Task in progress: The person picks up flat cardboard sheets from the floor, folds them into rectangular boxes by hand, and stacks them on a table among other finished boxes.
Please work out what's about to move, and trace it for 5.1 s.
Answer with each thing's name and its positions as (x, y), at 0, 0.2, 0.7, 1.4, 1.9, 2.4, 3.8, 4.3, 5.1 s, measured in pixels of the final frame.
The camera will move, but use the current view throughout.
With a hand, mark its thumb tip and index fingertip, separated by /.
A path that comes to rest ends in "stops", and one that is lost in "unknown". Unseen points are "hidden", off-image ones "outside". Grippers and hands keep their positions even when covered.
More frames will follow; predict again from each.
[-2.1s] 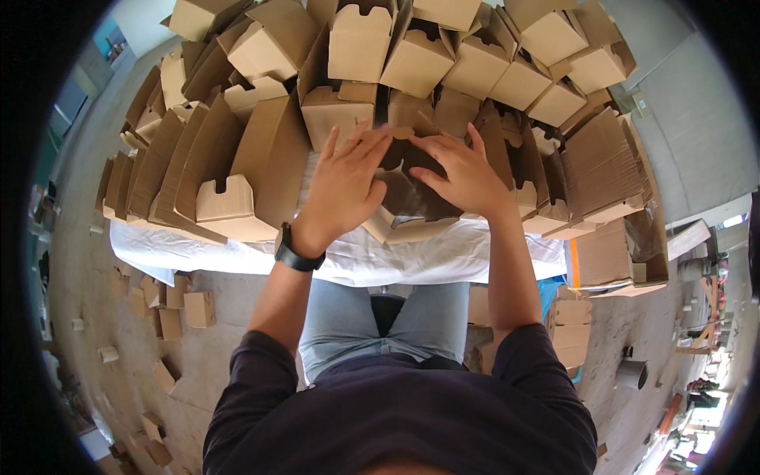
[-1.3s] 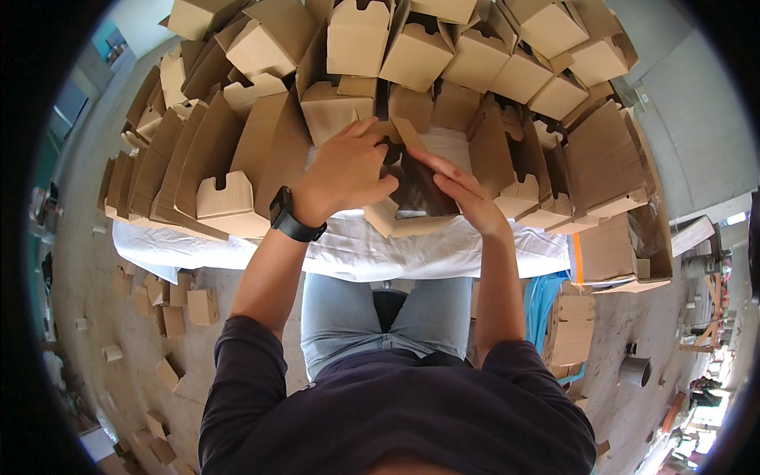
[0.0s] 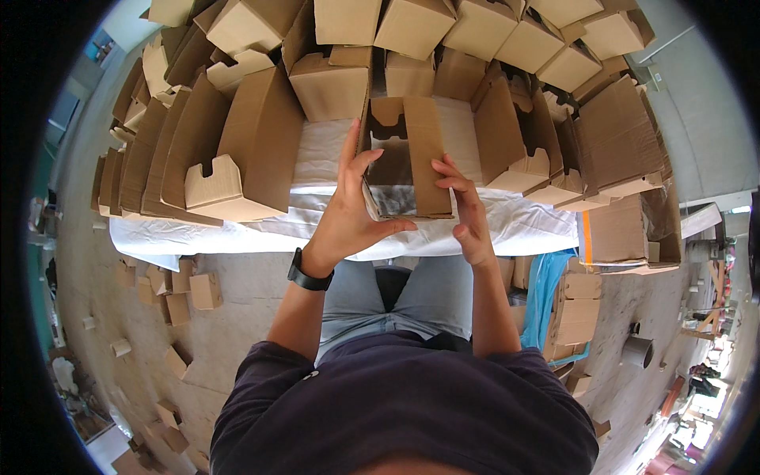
brown cardboard box: (406, 158) (405, 158) (404, 162) (403, 162) (403, 163) (400, 160) (370, 156) (392, 147) (373, 181)
left hand: (413, 228)/(384, 148) (410, 231)/(384, 149) (406, 238)/(386, 159) (406, 233)/(383, 156) (404, 223)/(368, 165) (410, 232)/(394, 171) (381, 216)/(351, 160) (375, 242)/(347, 197) (332, 213)/(310, 178)
right hand: (455, 233)/(439, 183) (424, 247)/(433, 183) (429, 226)/(430, 190) (424, 205)/(430, 194) (424, 204)/(423, 198) (423, 200)/(421, 196) (419, 184)/(407, 180) (435, 193)/(453, 163) (413, 239)/(411, 225)

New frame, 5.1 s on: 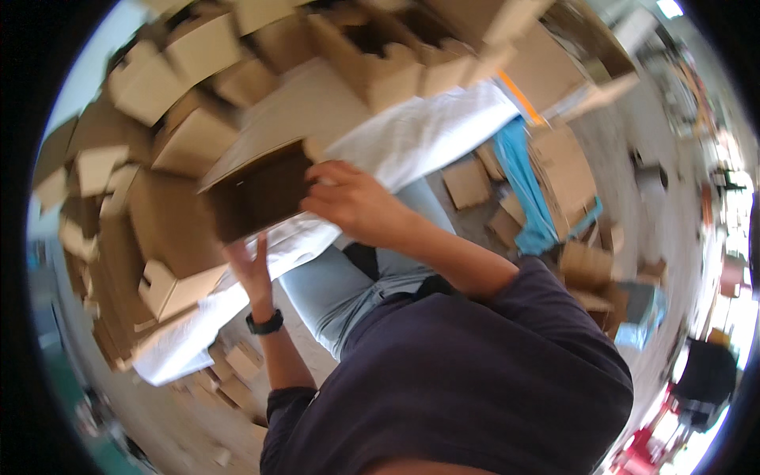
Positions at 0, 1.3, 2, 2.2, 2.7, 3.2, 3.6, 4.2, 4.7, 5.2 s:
brown cardboard box: (261, 190) (486, 218) (478, 244) (475, 241) (479, 241) (479, 241) (479, 241) hidden hidden hidden
brown cardboard box blank with notched flaps: (566, 176) (566, 176) (566, 176) (566, 176) (566, 176) (564, 173) (546, 177) (282, 194) (281, 184) (272, 190)
left hand: (263, 235)/(229, 221) (372, 231)/(377, 211) (380, 234)/(383, 214) (381, 234)/(383, 216) (382, 234)/(382, 217) (376, 230)/(379, 212) (371, 229)/(373, 214) (214, 257)/(238, 226) (251, 252)/(240, 231) (237, 260)/(239, 230)
right hand: (323, 215)/(312, 204) (474, 237)/(476, 235) (493, 257)/(492, 252) (495, 252)/(496, 246) (550, 204)/(570, 191) (565, 214)/(571, 204) (593, 229)/(592, 223) (378, 183)/(358, 182) (378, 172)/(369, 146) (352, 201)/(342, 157)

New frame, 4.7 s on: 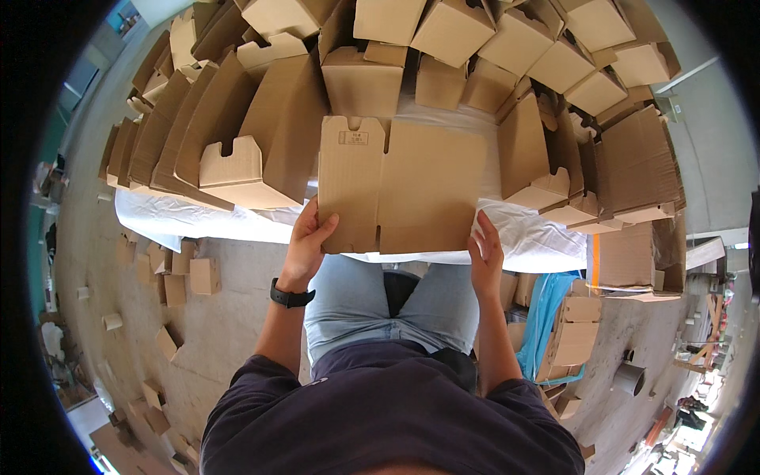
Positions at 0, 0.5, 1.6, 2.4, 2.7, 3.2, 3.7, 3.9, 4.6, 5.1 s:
brown cardboard box blank with notched flaps: (400, 186) (391, 185) (415, 149) (454, 169) (458, 167) (386, 165) (452, 175) (470, 170) (469, 174) (451, 177)
left hand: (334, 216)/(336, 191) (320, 213)/(336, 189) (390, 209)/(389, 181) (371, 193)/(384, 156) (374, 179)/(379, 149) (329, 159)/(332, 136) (402, 117)/(397, 93) (405, 143)/(401, 103) (434, 218)/(440, 171) (407, 174)/(374, 160)
right hand: (470, 240)/(479, 216) (437, 246)/(458, 208) (450, 214)/(452, 200) (497, 201)/(499, 197) (503, 193)/(506, 184) (415, 226)/(438, 171) (492, 154)/(485, 170) (518, 142)/(499, 162) (491, 163)/(487, 172) (509, 127)/(521, 149)

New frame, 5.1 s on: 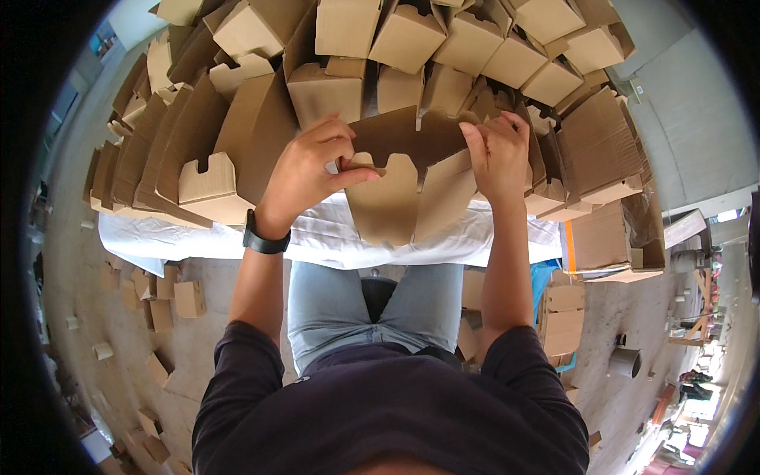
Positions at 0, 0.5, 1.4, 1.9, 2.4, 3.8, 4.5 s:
brown cardboard box blank with notched flaps: (412, 176) (417, 173) (421, 175) (421, 158) (425, 155) (411, 159) (416, 165)
left hand: (370, 176)/(339, 165) (367, 168)/(335, 162) (386, 228)/(367, 144) (394, 206)/(346, 141) (414, 199)/(396, 132) (401, 204)/(365, 171) (400, 201)/(382, 157)
right hand: (464, 123)/(478, 144) (450, 160)/(483, 142) (521, 179)/(490, 160) (453, 131)/(452, 116) (454, 136)/(455, 111) (457, 143)/(442, 105) (430, 213)/(464, 179)

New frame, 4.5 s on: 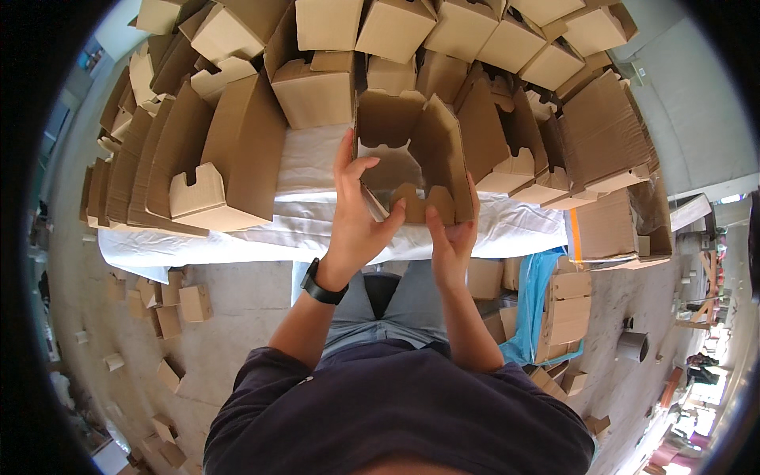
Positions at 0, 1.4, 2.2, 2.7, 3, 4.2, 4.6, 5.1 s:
brown cardboard box blank with notched flaps: (411, 160) (402, 157) (403, 158) (404, 165) (403, 165) (404, 165) (404, 170) (384, 161)
left hand: (396, 200)/(373, 155) (407, 198)/(380, 150) (404, 198)/(385, 146) (401, 196)/(384, 143) (410, 212)/(374, 133) (405, 237)/(396, 149) (409, 243)/(399, 166) (386, 220)/(368, 155)
right hand: (428, 210)/(463, 172) (444, 194)/(436, 167) (430, 169)/(454, 126) (416, 155)/(428, 113) (404, 168)/(424, 126) (430, 145)/(433, 119) (447, 163)/(440, 145) (433, 192)/(435, 181)

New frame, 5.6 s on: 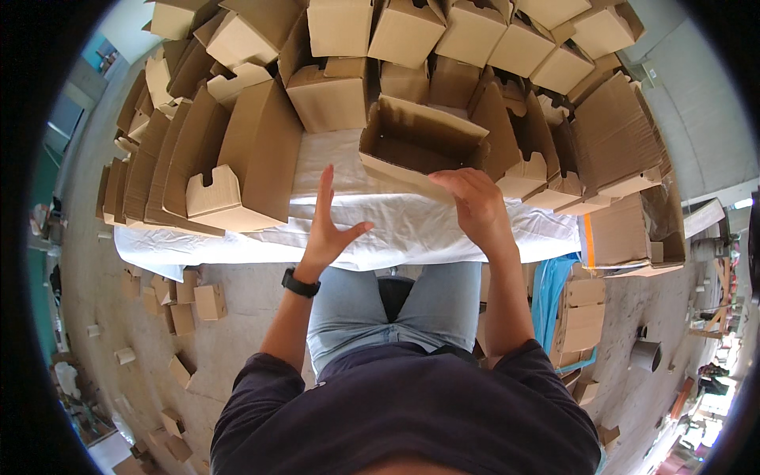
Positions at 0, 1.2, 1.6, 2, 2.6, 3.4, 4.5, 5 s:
brown cardboard box blank with notched flaps: (424, 148) (404, 170) (406, 170) (402, 168) (400, 166) (401, 167) (403, 167) (385, 169)
left hand: (371, 225)/(327, 167) (381, 215)/(343, 144) (384, 214)/(342, 146) (378, 213)/(345, 145) (378, 211)/(336, 145) (380, 211)/(341, 146) (375, 206)/(335, 139) (362, 209)/(320, 143)
right hand: (458, 195)/(439, 179) (416, 216)/(445, 174) (417, 219)/(445, 178) (431, 216)/(462, 157) (442, 203)/(468, 148) (430, 204)/(439, 173) (440, 195)/(456, 128) (430, 211)/(435, 188)

